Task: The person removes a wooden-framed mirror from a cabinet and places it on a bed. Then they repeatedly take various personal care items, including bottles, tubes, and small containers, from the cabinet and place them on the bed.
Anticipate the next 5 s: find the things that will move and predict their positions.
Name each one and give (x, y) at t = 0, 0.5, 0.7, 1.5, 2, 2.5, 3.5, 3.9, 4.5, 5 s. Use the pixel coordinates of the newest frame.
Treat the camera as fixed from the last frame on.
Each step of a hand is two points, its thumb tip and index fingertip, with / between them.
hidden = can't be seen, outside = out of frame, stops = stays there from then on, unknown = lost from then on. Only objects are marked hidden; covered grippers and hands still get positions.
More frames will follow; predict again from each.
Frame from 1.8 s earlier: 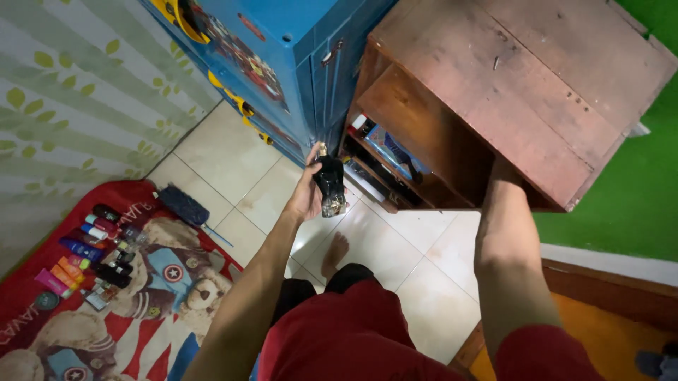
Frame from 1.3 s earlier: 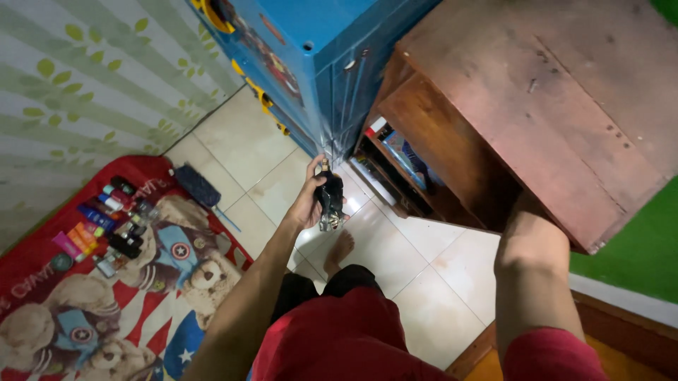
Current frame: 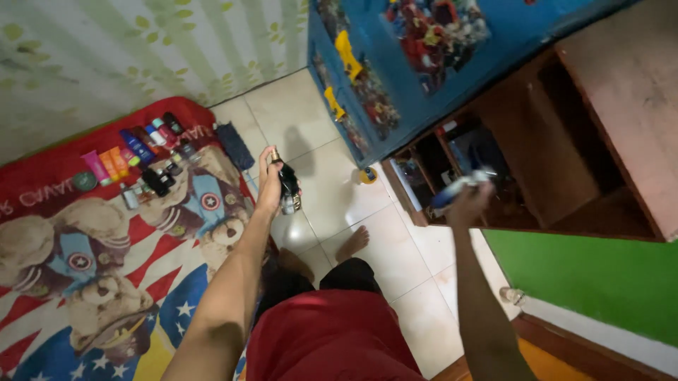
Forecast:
black torso-shaped perfume bottle: (287, 184) (184, 184) (124, 179) outside (26, 216) (2, 181) (4, 230) stops
blue and silver perfume bottle: (458, 189) (225, 170) (147, 159) outside (27, 182) (17, 167) (19, 224) stops
left hand: (279, 164)/(274, 146) (160, 167)/(161, 153) (90, 167)/(111, 157) outside outside outside (21, 185)/(9, 184) (73, 180)/(65, 163) (250, 204)/(264, 182) (318, 209)/(335, 192)
right hand: (467, 182)/(478, 174) (217, 160)/(225, 153) (131, 152)/(142, 150) outside outside/(17, 171) outside/(13, 157) (36, 168)/(37, 159) (115, 170)/(132, 157) (260, 199)/(285, 201) (321, 224)/(348, 221)

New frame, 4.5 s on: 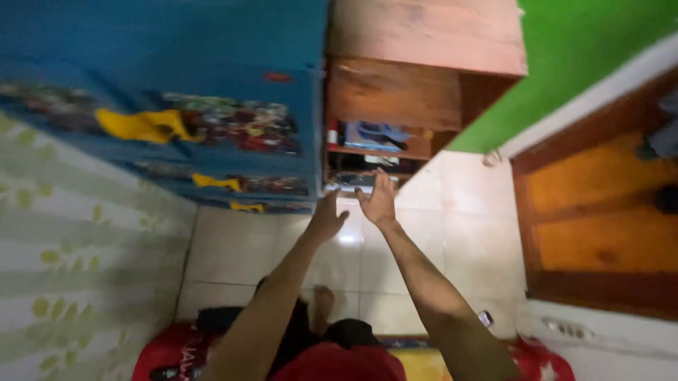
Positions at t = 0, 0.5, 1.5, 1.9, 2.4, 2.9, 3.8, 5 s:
blue hairbrush: (381, 135) (381, 135) (381, 135) (381, 135) (381, 135) (387, 132) (310, 328) outside
left hand: (346, 216)/(335, 191) (389, 163)/(384, 141) (388, 142)/(379, 125) (385, 146)/(378, 127) (383, 150)/(381, 134) (382, 154)/(379, 136) (302, 320)/(298, 316) (265, 379)/outside
right hand: (357, 193)/(375, 171) (408, 162)/(419, 141) (400, 141)/(397, 124) (385, 139)/(391, 119) (387, 137)/(395, 118) (386, 141)/(393, 125) (324, 316)/(311, 312) (210, 378)/(200, 369)

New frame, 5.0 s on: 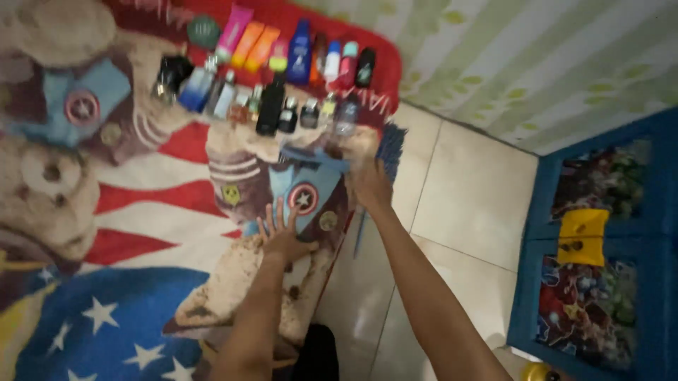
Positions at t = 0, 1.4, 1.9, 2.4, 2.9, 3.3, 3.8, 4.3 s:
blue ornate book: outside outside outside outside outside (282, 359) (118, 185) (81, 112)
left hand: (315, 245)/(291, 200) outside outside outside outside (267, 290)/(290, 280) (183, 292)/(160, 270) (193, 274)/(166, 250)
right hand: (352, 168)/(366, 157) outside outside outside outside (329, 327)/(323, 299) (181, 174)/(187, 170) (148, 120)/(154, 118)

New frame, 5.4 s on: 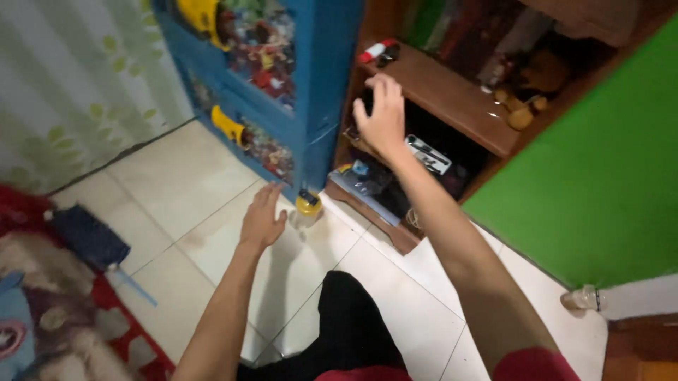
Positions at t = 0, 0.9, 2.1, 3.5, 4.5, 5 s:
red and white tube: (376, 51) (369, 58) (122, 286) outside hidden hidden
left hand: (283, 213)/(279, 184) (328, 187)/(328, 166) (104, 287)/(124, 276) outside (338, 192)/(338, 160) (345, 195)/(347, 172)
right hand: (355, 104)/(367, 85) (375, 41)/(404, 34) (123, 309)/(102, 288) (2, 308)/outside (484, 58)/(518, 41) (507, 83)/(543, 72)

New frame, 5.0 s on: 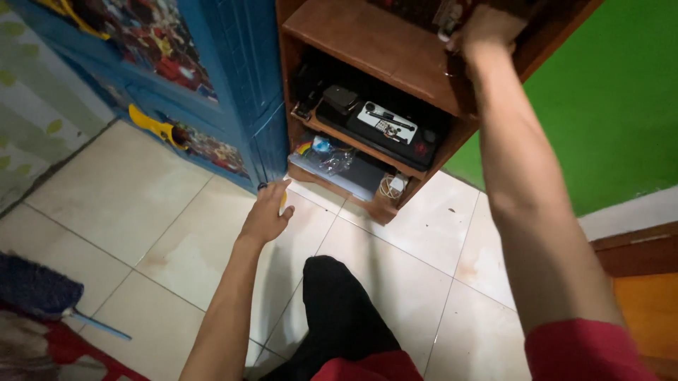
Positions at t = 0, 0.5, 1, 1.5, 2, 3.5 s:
graduation teddy bear: (486, 55) (471, 67) (331, 164) (175, 230) outside outside
small bottle with red cap: (450, 20) (450, 20) (450, 20) (338, 76) (198, 146) outside
left hand: (291, 209)/(288, 181) (290, 210)/(283, 186) (331, 167)/(317, 129) (192, 241)/(166, 220) outside outside
right hand: (452, 39)/(491, 20) (482, 35)/(487, 10) (320, 137)/(299, 97) (388, 31)/(400, 24) (174, 153)/(184, 144) outside

